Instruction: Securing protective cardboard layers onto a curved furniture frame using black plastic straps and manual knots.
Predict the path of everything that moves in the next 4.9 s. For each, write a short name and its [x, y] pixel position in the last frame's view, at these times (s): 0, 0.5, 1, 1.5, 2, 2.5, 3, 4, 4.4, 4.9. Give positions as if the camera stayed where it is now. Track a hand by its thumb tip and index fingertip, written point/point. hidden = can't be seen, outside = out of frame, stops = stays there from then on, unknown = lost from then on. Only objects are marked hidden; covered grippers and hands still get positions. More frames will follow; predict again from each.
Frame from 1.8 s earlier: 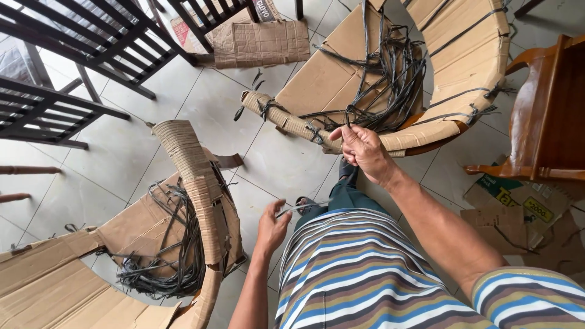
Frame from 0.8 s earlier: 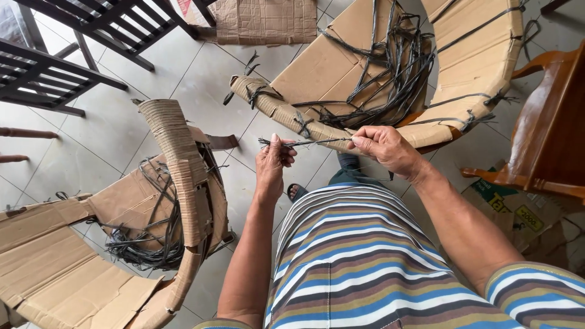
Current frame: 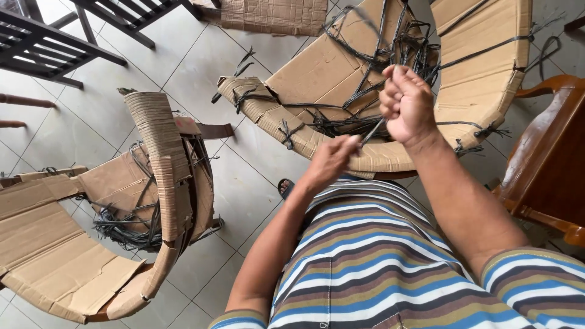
black plastic strap: [384, 91] [380, 138] [338, 143] [395, 107] [416, 87] [373, 113] [381, 108] [395, 99] [388, 119] [368, 131]
left hand: [356, 138]/[360, 148] [286, 160]/[288, 173] [318, 157]/[318, 169] [303, 173]/[308, 185] [273, 184]/[261, 183] [314, 147]/[296, 116] [333, 157]/[330, 154] [259, 274]/[268, 275] [272, 231]/[260, 215] [324, 183]/[322, 183]
right hand: [399, 66]/[387, 72] [403, 91]/[423, 75] [350, 139]/[347, 148] [385, 99]/[387, 107] [415, 63]/[412, 71] [361, 100]/[361, 111] [378, 85]/[375, 97] [392, 72]/[391, 84] [378, 93]/[378, 100] [359, 130]/[359, 132]

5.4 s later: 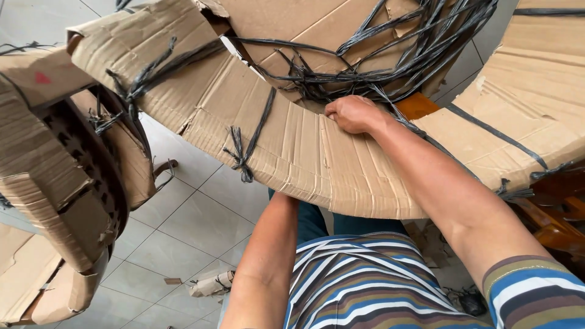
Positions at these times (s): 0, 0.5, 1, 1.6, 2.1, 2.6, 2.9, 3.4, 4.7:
black plastic strap: [347, 110] [336, 117] [348, 160] [341, 217] [333, 226] [332, 228] [332, 227] [335, 230] [313, 229]
left hand: [310, 172]/[309, 172] [307, 178]/[307, 181] [301, 214]/[306, 218] [312, 255]/[309, 240] [324, 256]/[325, 245] [317, 245]/[323, 228] [327, 235]/[328, 229] [331, 227]/[334, 223] [307, 217]/[320, 229]
right hand: [331, 115]/[324, 119] [333, 117]/[332, 122] [355, 169]/[355, 175] [353, 231]/[355, 224] [335, 242]/[332, 238] [335, 253]/[334, 256] [327, 252]/[328, 258] [341, 259]/[334, 255] [320, 245]/[326, 245]

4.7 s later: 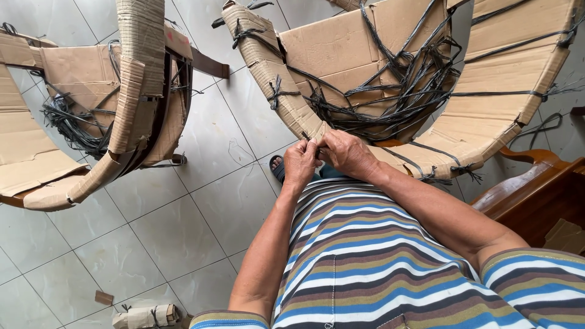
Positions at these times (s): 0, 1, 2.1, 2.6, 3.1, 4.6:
black plastic strap: [316, 143] [315, 142] [327, 152] [327, 153] [326, 156] [327, 149]
left hand: [313, 140]/[318, 153] [310, 142]/[316, 151] [330, 156]/[324, 155] [325, 160]/[323, 162] [321, 165]/[323, 164] [323, 160]/[320, 167]
right hand: [319, 150]/[323, 148] [316, 156]/[318, 150] [328, 153]/[334, 156] [328, 151]/[332, 153] [325, 148]/[331, 149] [328, 134]/[336, 138]

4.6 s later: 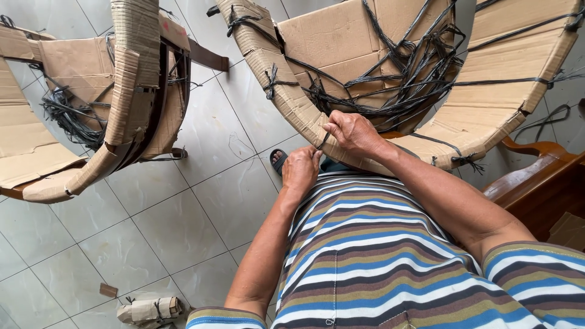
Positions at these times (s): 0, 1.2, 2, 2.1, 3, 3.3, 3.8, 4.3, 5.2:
left hand: [320, 152]/[318, 159] [322, 141]/[322, 138] [327, 142]/[326, 144] [325, 140]/[324, 142] [319, 134]/[319, 139] [316, 134]/[318, 142] [318, 140]/[311, 131] [308, 151]/[307, 148] [312, 156]/[309, 162]
right hand: [324, 125]/[334, 129] [325, 135]/[333, 139] [320, 132]/[318, 135] [321, 132]/[320, 135] [339, 124]/[339, 125] [320, 140]/[315, 132] [322, 133]/[323, 135] [328, 129]/[329, 132] [330, 123]/[330, 125]

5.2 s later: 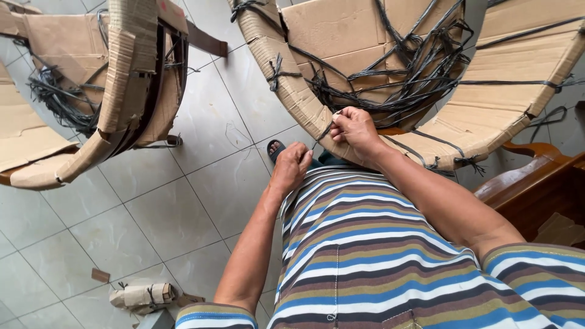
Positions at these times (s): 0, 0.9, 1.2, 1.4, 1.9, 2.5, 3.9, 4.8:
black plastic strap: [323, 134] [316, 129] [316, 130] [316, 131] [313, 130] [311, 124] [311, 129] [315, 136]
left hand: [312, 151]/[309, 157] [319, 133]/[318, 132] [319, 135]/[319, 136] [319, 136]/[318, 137] [314, 128]/[314, 131] [312, 134]/[300, 119] [310, 136]/[312, 133] [317, 138]/[313, 134]
right hand: [333, 118]/[332, 120] [316, 125]/[313, 127] [319, 126]/[311, 121] [316, 127]/[312, 128] [316, 129]/[318, 130] [315, 129]/[316, 125] [313, 133]/[317, 135] [314, 130]/[317, 135]

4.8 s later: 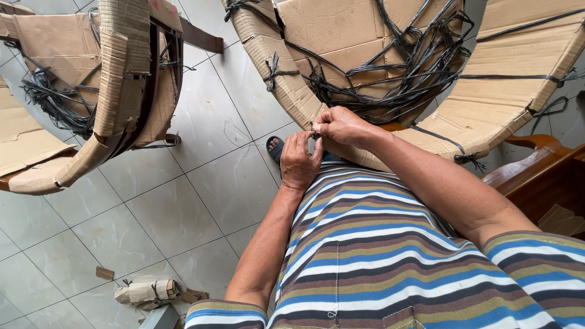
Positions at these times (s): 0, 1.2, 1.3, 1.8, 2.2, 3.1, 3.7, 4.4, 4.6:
black plastic strap: [315, 134] [318, 133] [321, 131] [323, 130] [325, 125] stops
black plastic strap: hidden hidden hidden hidden hidden hidden [384, 88] [362, 107] [323, 137]
left hand: [318, 138]/[313, 133] [321, 136]/[313, 134] [319, 133]/[312, 133] [317, 135]/[314, 133] [301, 105]/[279, 103] [294, 92]/[278, 102] [296, 86]/[276, 95] [298, 90]/[278, 97] [290, 99]/[274, 100]
right hand: [315, 129]/[318, 134] [324, 123]/[328, 127] [325, 123]/[329, 128] [330, 116]/[332, 124] [342, 126]/[345, 138] [376, 107]/[375, 105] [377, 98]/[379, 90] [365, 117]/[356, 96] [336, 147]/[326, 127]

